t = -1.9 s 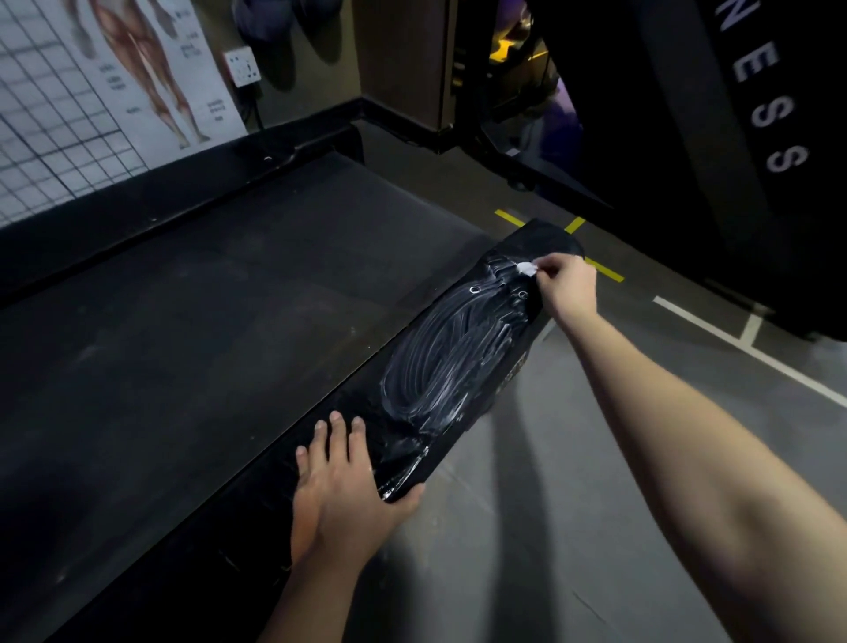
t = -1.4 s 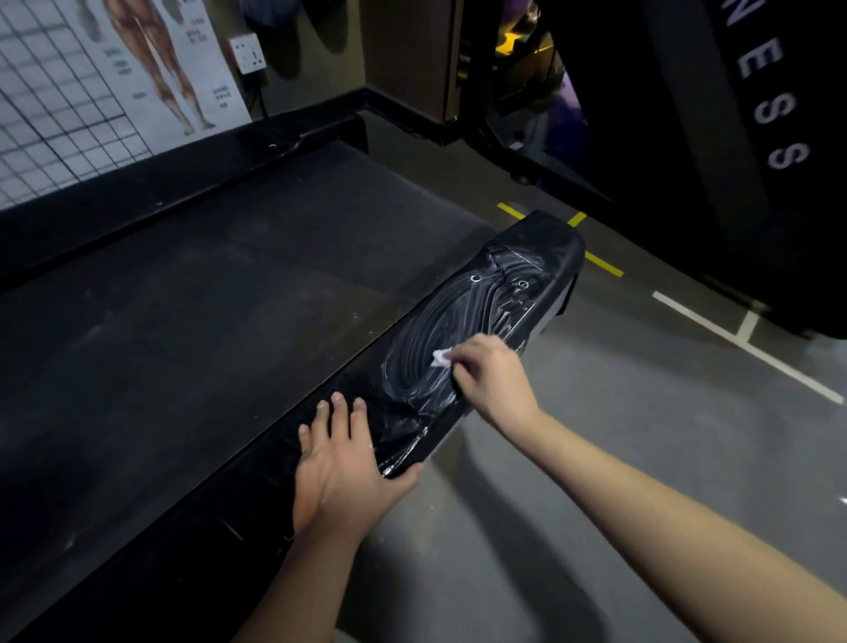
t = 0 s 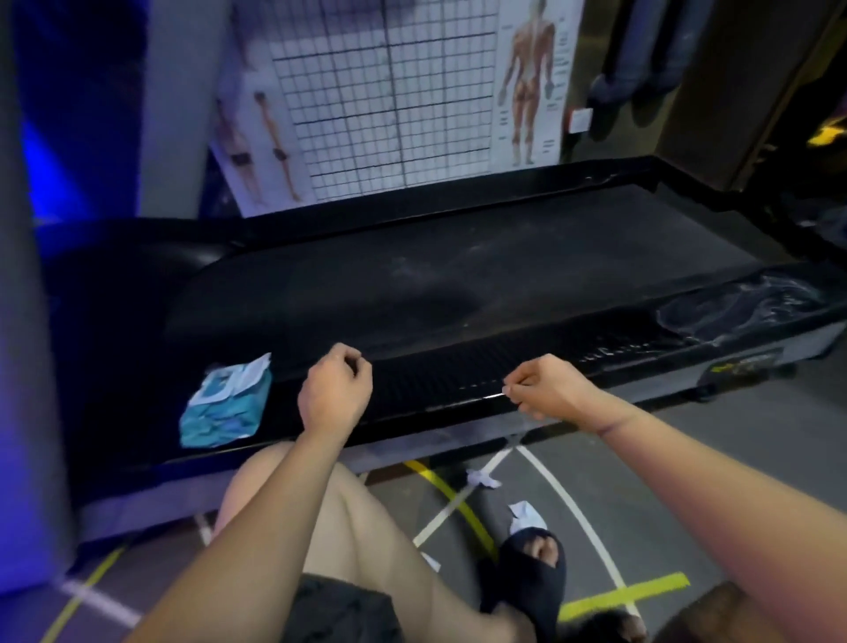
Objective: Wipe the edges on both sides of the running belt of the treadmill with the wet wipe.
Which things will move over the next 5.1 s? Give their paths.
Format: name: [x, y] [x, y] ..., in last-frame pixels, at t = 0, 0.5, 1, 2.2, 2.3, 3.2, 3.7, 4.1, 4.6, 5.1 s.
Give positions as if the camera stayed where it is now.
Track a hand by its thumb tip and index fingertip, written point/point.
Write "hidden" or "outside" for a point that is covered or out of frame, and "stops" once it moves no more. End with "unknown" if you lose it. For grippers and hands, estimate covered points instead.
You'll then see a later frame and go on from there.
teal wet wipe pack with white lid: [228, 404] [232, 389] [283, 383] [535, 356] [539, 362] [489, 391] [482, 392] [477, 386] [421, 385] [334, 387]
white wet wipe sheet: hidden hidden hidden [527, 351] [534, 353] [515, 369] [506, 377] [506, 369] [497, 371] [487, 354]
left hand: [358, 361]/[360, 363] [253, 406]/[209, 393] [271, 387]/[263, 376] [501, 405]/[492, 356] [497, 390]/[502, 360] [492, 389]/[471, 392] [486, 392]/[460, 391] [473, 389]/[448, 383] [412, 381]/[398, 386] [325, 374]/[278, 362]
right hand: [507, 389]/[508, 392] [408, 371]/[405, 352] [438, 359]/[437, 341] [570, 318]/[584, 290] [567, 317]/[578, 296] [512, 370]/[511, 370] [509, 387]/[520, 389] [516, 362]/[508, 380] [526, 335]/[538, 340] [511, 320]/[521, 323]

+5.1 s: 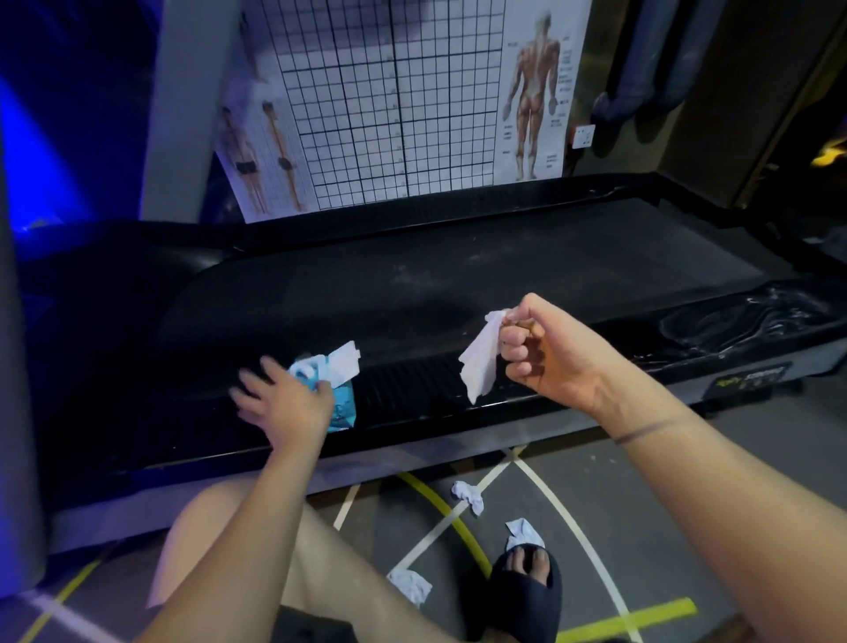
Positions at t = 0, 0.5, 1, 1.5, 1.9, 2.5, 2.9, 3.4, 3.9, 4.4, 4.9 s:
white wet wipe sheet: [482, 355] [485, 384] [491, 394] [477, 403] [496, 426] [501, 370] [467, 372] [466, 387] [491, 383] [517, 359] [505, 342]
left hand: [314, 377]/[267, 364] [490, 370]/[490, 376] [477, 370]/[456, 402] [489, 346]/[474, 398] [491, 401]/[471, 412] [424, 381]/[417, 363] [425, 387]/[417, 378] [424, 387]/[418, 367] [422, 390]/[414, 370] stops
right hand: [507, 320]/[518, 323] [509, 335]/[501, 340] [508, 356]/[522, 379] [509, 379]/[508, 391] [505, 402]/[508, 394] [485, 406]/[484, 357] [480, 381]/[479, 361] [469, 404]/[474, 380] [496, 406]/[508, 384] [515, 360]/[535, 342] [509, 341]/[525, 324]

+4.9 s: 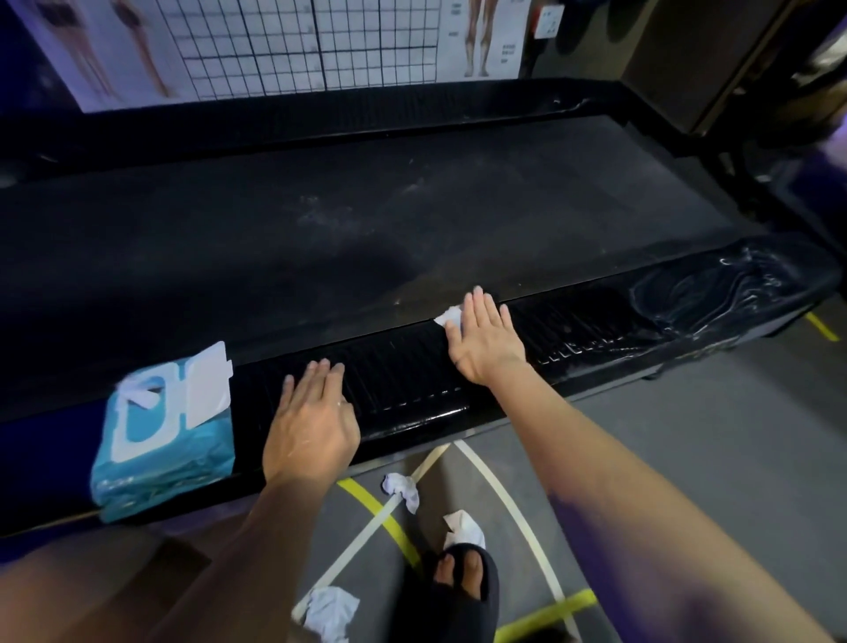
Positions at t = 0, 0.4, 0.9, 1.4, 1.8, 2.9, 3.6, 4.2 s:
white wet wipe sheet: [450, 320] [496, 366] [489, 320] [539, 370] [563, 333] [563, 356] [614, 335] [655, 339]
left hand: [337, 406]/[333, 372] [340, 390]/[334, 354] [458, 361]/[445, 326] [458, 361]/[444, 327] stops
right hand: [455, 321]/[475, 294] [503, 381]/[508, 344] [490, 319]/[512, 294] [549, 383]/[552, 343] [494, 324]/[513, 295] [535, 368]/[536, 333] [539, 316]/[546, 294] [583, 315]/[591, 294]

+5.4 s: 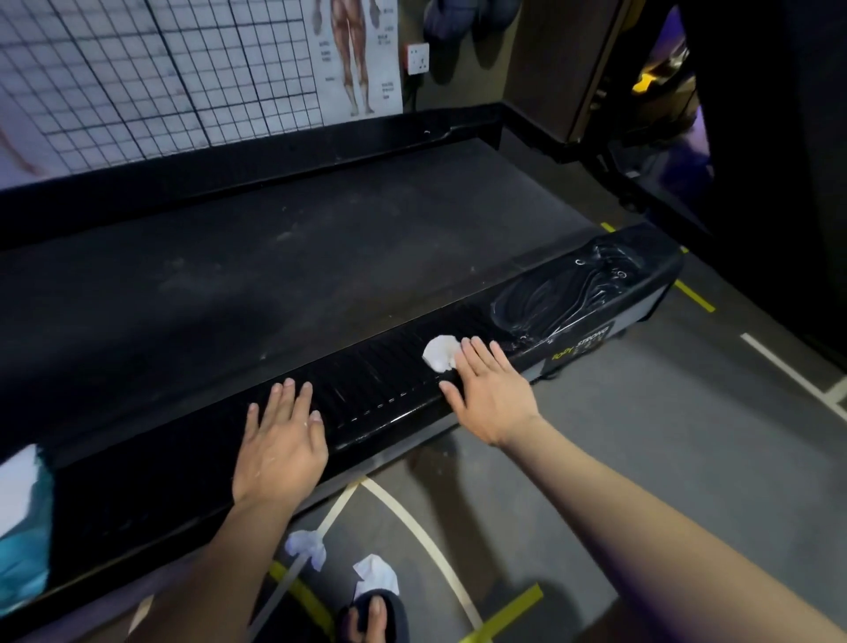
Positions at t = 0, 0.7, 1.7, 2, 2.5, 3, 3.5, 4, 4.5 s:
white wet wipe sheet: [442, 353] [375, 401] [355, 351] [381, 384] [357, 410] [336, 374] [479, 332] [550, 305] [498, 297]
left hand: [309, 411]/[297, 379] [325, 391]/[327, 358] [291, 412]/[302, 387] [289, 415]/[297, 393] [285, 416]/[293, 395] [285, 418]/[292, 394] [313, 403]/[314, 380] [473, 332]/[465, 302] [460, 339]/[450, 325]
right hand: [448, 378]/[463, 353] [376, 459]/[355, 431] [378, 379]/[364, 369] [408, 398]/[364, 370] [358, 444]/[359, 457] [357, 412]/[335, 391] [479, 370]/[481, 372] [568, 350]/[562, 340] [479, 326]/[486, 310]

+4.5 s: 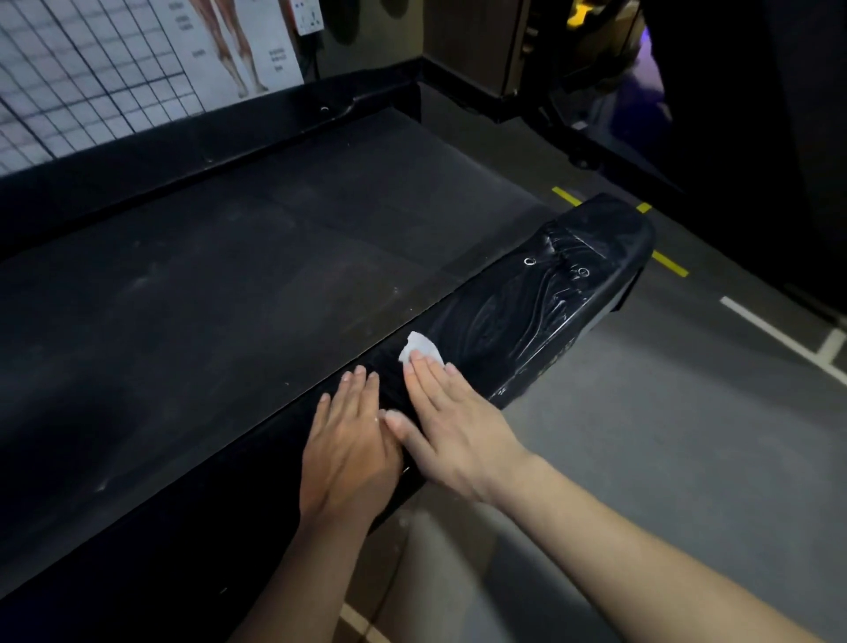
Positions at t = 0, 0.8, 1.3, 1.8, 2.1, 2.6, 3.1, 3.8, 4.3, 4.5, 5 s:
white wet wipe sheet: [420, 350] [433, 300] [420, 352] [553, 292] [430, 334] [594, 253] [593, 226] [548, 238] [565, 244] [559, 273] [544, 250]
left hand: [378, 416]/[369, 386] [372, 417]/[353, 379] [374, 417]/[356, 391] [372, 416]/[353, 382] [374, 414]/[354, 377] [374, 412]/[354, 372] [400, 397]/[359, 356] [401, 401]/[361, 357] [398, 400]/[359, 360] [398, 397]/[360, 359] [531, 380]/[444, 310]
right hand: [391, 413]/[411, 363] [422, 334]/[425, 302] [432, 413]/[420, 364] [542, 341]/[542, 301] [436, 389]/[427, 344] [567, 283]/[588, 251] [575, 252]/[593, 235] [534, 273]/[541, 241] [556, 287]/[557, 256] [543, 315]/[549, 282] [520, 268]/[529, 247]

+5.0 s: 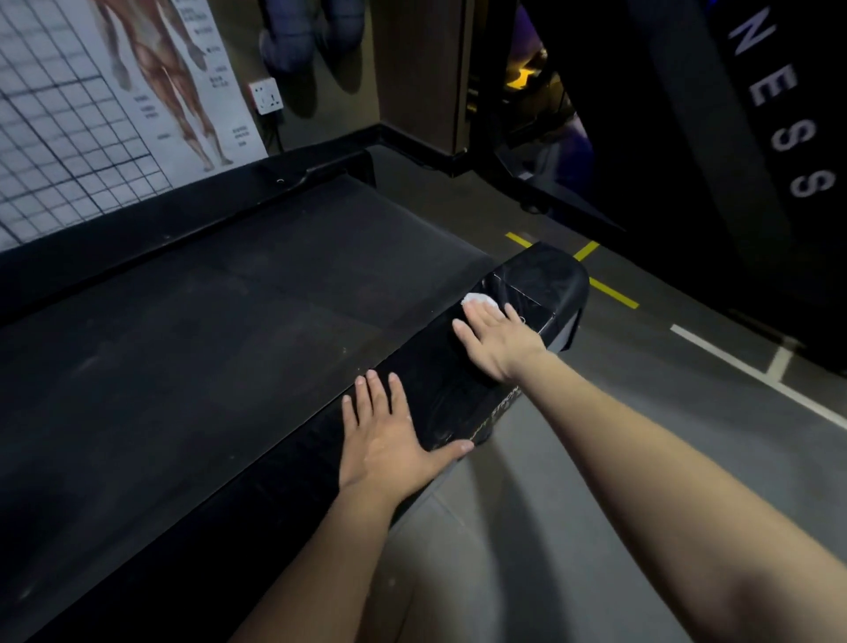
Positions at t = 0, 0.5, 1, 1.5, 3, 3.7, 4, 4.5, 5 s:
white wet wipe sheet: [479, 302] [470, 306] [469, 304] [468, 304] [459, 310] [487, 307] [484, 292] [505, 263] [520, 257]
right hand: [457, 322]/[468, 300] [456, 346]/[465, 314] [465, 320]/[472, 324] [466, 311]/[476, 323] [474, 365]/[459, 334] [497, 317]/[501, 319] [457, 318]/[460, 294] [481, 269]/[486, 264] [494, 273]/[501, 256]

